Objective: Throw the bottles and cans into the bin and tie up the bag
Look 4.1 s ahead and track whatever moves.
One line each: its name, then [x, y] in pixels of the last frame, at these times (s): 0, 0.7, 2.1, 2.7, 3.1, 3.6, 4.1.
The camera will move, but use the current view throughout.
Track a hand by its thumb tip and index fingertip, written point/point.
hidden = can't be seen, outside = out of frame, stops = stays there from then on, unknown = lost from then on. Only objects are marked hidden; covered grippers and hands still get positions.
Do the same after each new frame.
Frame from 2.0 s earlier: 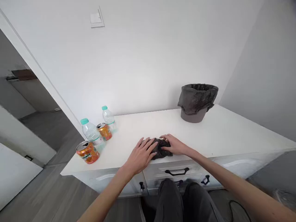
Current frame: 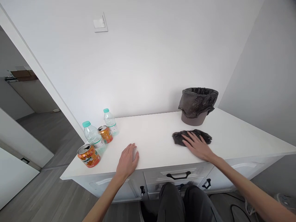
purple plastic bin: [194, 115] [194, 115] [185, 118] [161, 137] stops
black trash bag: [192, 137] [213, 137] stops
black trash bag: [198, 101] [198, 101] [186, 104] [160, 122] stops
clear bottle with teal cap: [110, 121] [110, 121] [110, 121] [110, 121] [110, 121] [110, 121] [116, 124]
left hand: [138, 153]/[137, 148] [136, 155]/[138, 148] [137, 154]/[138, 148] [137, 153]/[139, 147] [137, 161]/[139, 154] [115, 114]/[111, 105] [117, 118]/[120, 114]
right hand: [183, 142]/[180, 136] [204, 147]/[201, 134] [192, 105]/[193, 100] [178, 123]/[174, 116] [188, 141]/[191, 147] [185, 138]/[188, 146] [184, 139]/[187, 147]

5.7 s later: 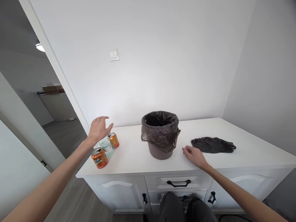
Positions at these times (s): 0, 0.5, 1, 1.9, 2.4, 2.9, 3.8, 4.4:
clear bottle with teal cap: [105, 145] [108, 141] [157, 102] hidden hidden hidden hidden hidden
orange soda can: [114, 141] [114, 141] [114, 141] [116, 140] [120, 132] [158, 112] [155, 124] hidden
orange soda can: [100, 158] [100, 158] [100, 158] [100, 158] [100, 158] [100, 158] [111, 140] [157, 125]
left hand: [114, 122]/[111, 118] [107, 130]/[108, 126] [154, 91]/[154, 82] [118, 132]/[115, 128] [120, 132]/[117, 125] [160, 106]/[150, 97] [112, 134]/[110, 132] [154, 114]/[156, 110]

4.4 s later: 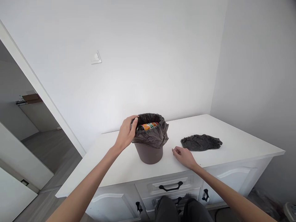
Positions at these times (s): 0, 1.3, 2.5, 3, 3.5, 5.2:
black trash bag: [150, 132] [138, 134] [138, 133] [138, 131] [140, 134] [130, 133]
left hand: [137, 121]/[139, 116] [111, 136]/[109, 132] [108, 132]/[118, 129] [104, 123]/[113, 124] [105, 125]/[110, 126] [108, 108]/[111, 122]
right hand: [173, 150]/[177, 157] [148, 115]/[155, 110] unknown

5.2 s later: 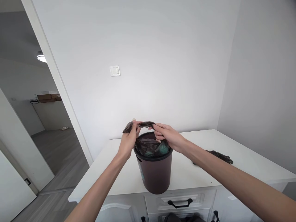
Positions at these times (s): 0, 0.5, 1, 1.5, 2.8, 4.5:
purple plastic bin: [155, 171] [155, 171] [155, 171] [155, 171] [155, 171] [156, 156]
black trash bag: [151, 142] [153, 148] [155, 144] [158, 145] [152, 154] [188, 135]
left hand: [140, 120]/[139, 132] [153, 129]/[156, 130] [153, 138]/[149, 131] [149, 134]/[149, 142] [143, 125]/[145, 128] [159, 180]/[144, 163]

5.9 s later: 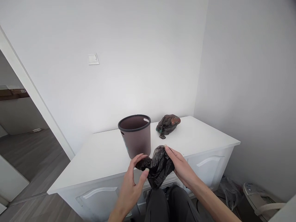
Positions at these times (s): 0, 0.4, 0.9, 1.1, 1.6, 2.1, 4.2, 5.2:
black trash bag: [158, 166] [147, 173] [147, 168] [144, 170] [135, 166] [131, 171] [140, 131] [125, 111]
left hand: [144, 170]/[142, 157] [131, 170]/[133, 169] [99, 164]/[106, 162] [129, 183]/[128, 173] [116, 167]/[114, 175] [92, 159]/[91, 155] [117, 132]/[104, 111] [104, 110]/[110, 94]
right hand: [167, 149]/[159, 147] [161, 157]/[155, 149] [160, 147]/[155, 147] [145, 149]/[140, 152] [137, 152]/[140, 152] [147, 153]/[149, 150] [174, 166]/[174, 155] [129, 125]/[125, 119]

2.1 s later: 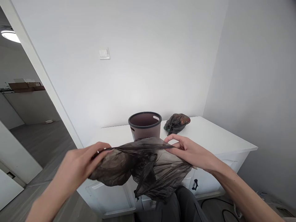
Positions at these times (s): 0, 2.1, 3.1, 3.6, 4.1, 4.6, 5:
black trash bag: [144, 166] [154, 127] [138, 105] [137, 119] [145, 122] [147, 125] [148, 129]
left hand: [108, 151]/[106, 147] [134, 125]/[123, 103] [121, 102]/[128, 86] [132, 123]/[130, 106] [140, 117]/[134, 108] [124, 125]/[129, 128] [131, 142]/[131, 144]
right hand: [164, 150]/[165, 147] [195, 166]/[198, 154] [141, 121]/[136, 114] unknown

